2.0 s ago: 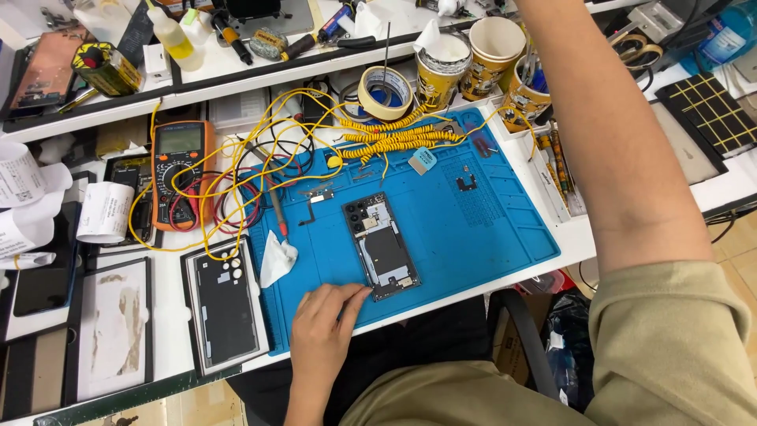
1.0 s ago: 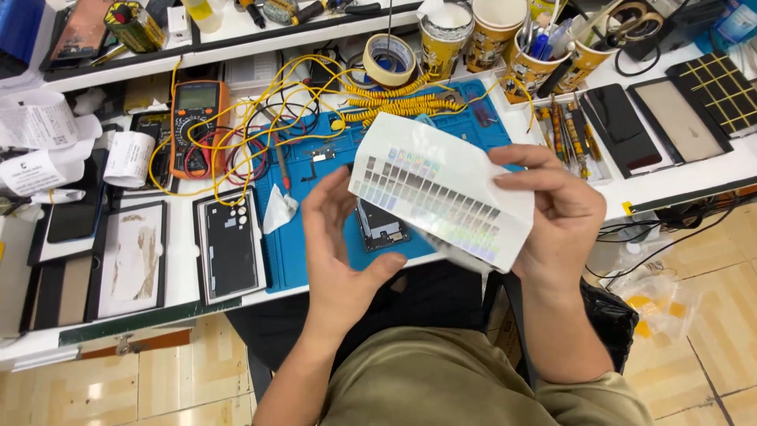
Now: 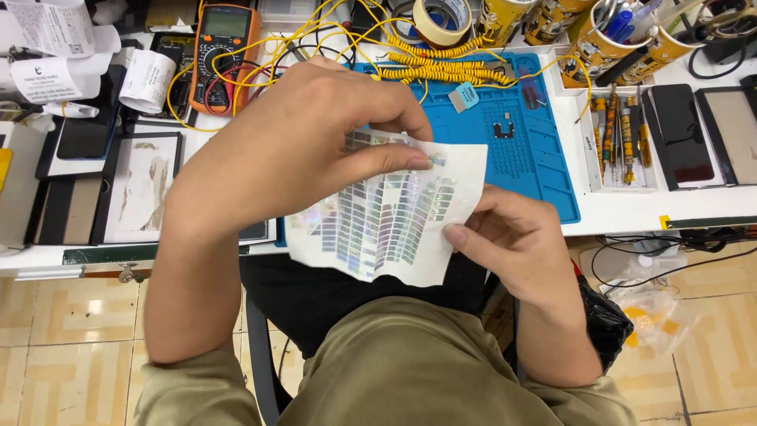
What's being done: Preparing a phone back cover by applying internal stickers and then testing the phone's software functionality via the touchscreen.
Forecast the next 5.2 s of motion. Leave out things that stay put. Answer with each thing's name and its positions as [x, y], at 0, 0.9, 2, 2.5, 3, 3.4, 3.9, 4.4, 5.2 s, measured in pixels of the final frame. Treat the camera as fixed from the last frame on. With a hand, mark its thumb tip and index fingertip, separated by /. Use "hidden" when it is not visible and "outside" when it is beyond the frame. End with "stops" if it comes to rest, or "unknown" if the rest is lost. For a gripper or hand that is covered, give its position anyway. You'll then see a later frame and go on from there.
sheet of holographic stickers: [388, 211] [474, 167] [452, 188] [455, 190] [459, 192] [458, 186] [462, 195] [442, 195] hidden
left hand: [431, 162]/[415, 150] [441, 231]/[447, 218] [437, 237]/[437, 222] [438, 234]/[434, 223] [421, 229]/[425, 220] [436, 234]/[430, 217] [429, 230]/[424, 219] [396, 208]/[396, 200] [365, 191]/[365, 183]
right hand: [451, 232]/[447, 212] [461, 232]/[474, 213] [452, 231]/[470, 223] [452, 232]/[457, 222] [447, 229]/[455, 218] [448, 228]/[455, 215] [445, 229]/[452, 216] [446, 229]/[452, 215] [699, 10]/[693, 5]

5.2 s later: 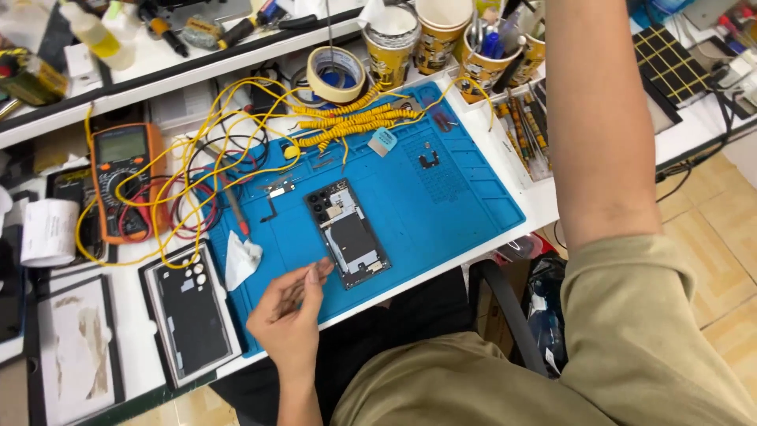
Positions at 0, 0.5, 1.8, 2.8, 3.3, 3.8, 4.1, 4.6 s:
metal tweezers with orange tape: hidden [533, 137] [584, 222] [449, 270] [447, 255] [379, 256] [370, 254] [369, 254]
tiny holographic sticker: hidden hidden [335, 277] [382, 286] [386, 257] [344, 226] stops
left hand: [317, 275]/[315, 266] [319, 279]/[316, 274] [319, 281]/[326, 281] [358, 289]/[366, 284] [335, 278]/[336, 270] [340, 250]/[330, 230] [338, 252]/[326, 232] [336, 252]/[323, 230]
right hand: [546, 31]/[540, 29] [554, 144]/[552, 138] [585, 227]/[575, 220] [429, 277]/[428, 266] [423, 257]/[418, 247] [362, 250]/[345, 235] [357, 248]/[340, 238] [357, 248]/[340, 239]

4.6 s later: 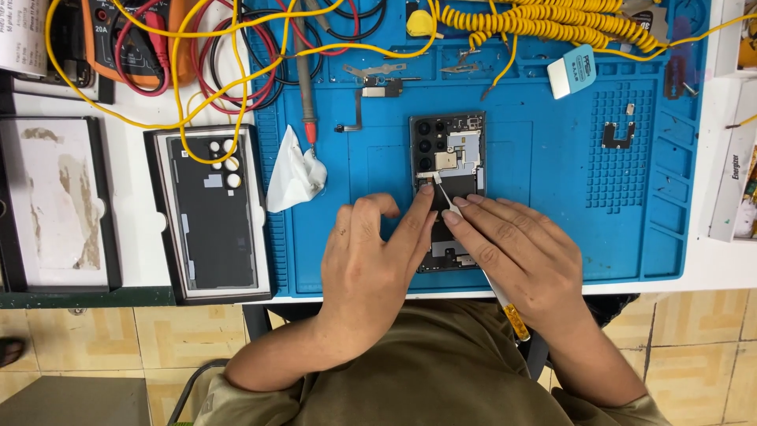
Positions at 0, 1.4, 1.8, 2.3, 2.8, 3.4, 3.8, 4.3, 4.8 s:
black phone back cover: [213, 212] [213, 212] [206, 221] [173, 221] [105, 279] [464, 204] [451, 210] [431, 195] [521, 276]
metal tweezers with orange tape: [483, 260] [519, 289] [581, 239] [663, 279] [544, 244] [569, 207] [554, 214] outside hidden
left hand: [425, 214]/[425, 184] [401, 206]/[430, 173] [233, 266]/[164, 247] [146, 285]/[145, 257] [31, 386]/[59, 347] [422, 281]/[431, 249] [440, 275]/[438, 242] [439, 267]/[429, 235] [500, 348]/[496, 310]
right hand: [464, 236]/[449, 217] [487, 254]/[482, 237] [598, 247]/[575, 214] [614, 259]/[574, 245] [495, 251]/[461, 230] [498, 205]/[503, 177] [499, 211]/[502, 173] outside outside

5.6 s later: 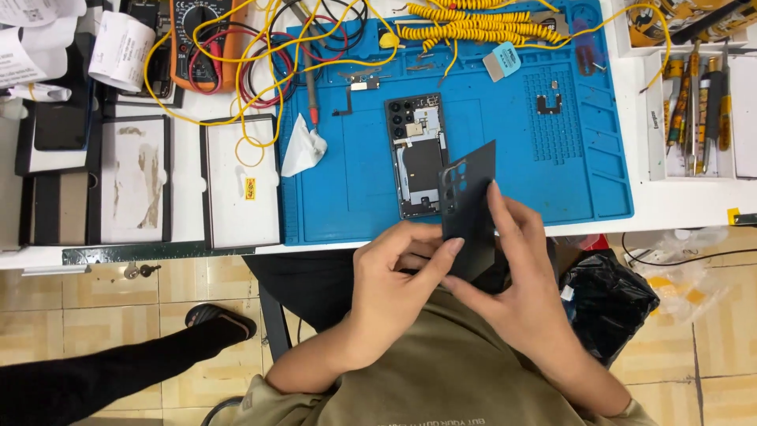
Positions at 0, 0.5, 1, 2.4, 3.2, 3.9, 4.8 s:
opened smartphone: [419, 156] [419, 156] [415, 155] [421, 180] [412, 186] stops
black phone back cover: [468, 213] [585, 205] [594, 203] [622, 209] [613, 214] [705, 218] [577, 209]
left hand: [455, 247]/[448, 238] [392, 172]/[453, 148] [404, 185]/[453, 184] [416, 215]/[450, 150] [532, 241]/[471, 175] [553, 354]/[528, 337] outside
right hand: [454, 268]/[501, 182] [641, 242]/[565, 182] [653, 235]/[574, 183] [675, 251]/[597, 194] [662, 255]/[589, 198] [742, 273]/[663, 200] [631, 248]/[549, 205]

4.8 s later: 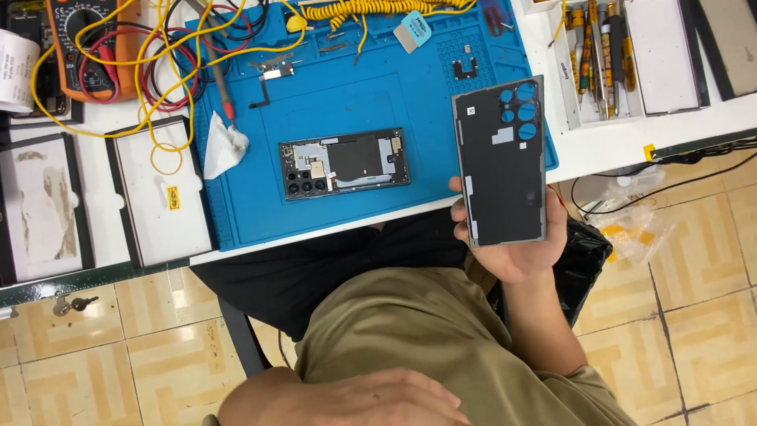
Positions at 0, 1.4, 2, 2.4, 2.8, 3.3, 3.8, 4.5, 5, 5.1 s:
opened smartphone: [344, 164] [344, 164] [344, 164] [344, 164] [335, 161] [336, 168] [314, 173] [308, 170] [307, 201] [306, 200]
black phone back cover: [502, 162] [437, 230] [414, 60] [351, 80] stops
black-edged white box tray: [161, 193] [161, 193] [161, 193] [161, 193] [161, 193] [157, 194] [132, 190] stops
left hand: outside/[450, 422] [397, 226]/[398, 223] [368, 283]/[366, 291] [355, 297]/[361, 277] [349, 304]/[355, 282] [229, 236]/[198, 227] [290, 210]/[211, 170] [260, 198]/[226, 154] [281, 227]/[275, 153] [289, 223]/[282, 177]
right hand: [553, 190]/[476, 163] [496, 234]/[430, 247] [459, 49]/[445, 35] [375, 49]/[360, 31] [359, 199]/[331, 126] [357, 202]/[318, 132] [341, 201]/[298, 115] [325, 208]/[304, 113] [342, 236]/[302, 162] [339, 243]/[298, 164]

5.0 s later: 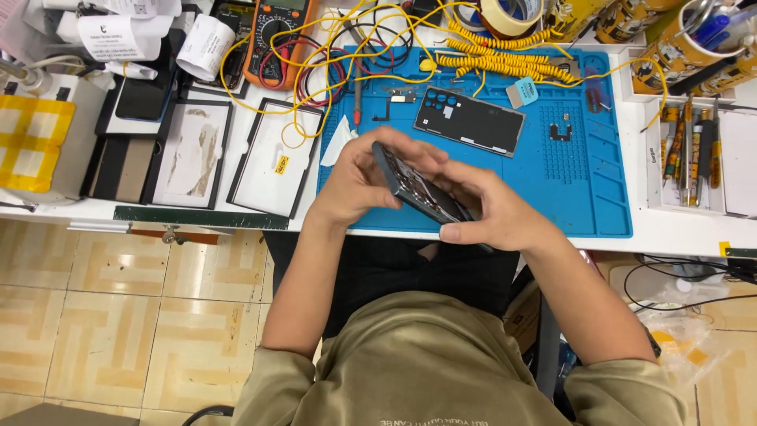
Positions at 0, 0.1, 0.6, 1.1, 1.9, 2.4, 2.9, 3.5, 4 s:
opened smartphone: [426, 196] [426, 195] [440, 234] [456, 264] [452, 271] [446, 271] [445, 281] [467, 74] [446, 70]
left hand: [403, 210]/[414, 153] [409, 209]/[411, 173] [409, 228]/[414, 214] [409, 268]/[409, 284] [357, 324]/[371, 353] [355, 308]/[373, 352] [393, 276]/[412, 271] [454, 25]/[457, 39] [407, 21]/[473, 72]
right hand: [436, 236]/[416, 170] [432, 241]/[416, 169] [437, 283]/[429, 183] [451, 324]/[445, 207] [456, 336]/[443, 217] [454, 335]/[440, 218] [457, 331]/[422, 221] [515, 58]/[429, 70] [498, 55]/[392, 98]

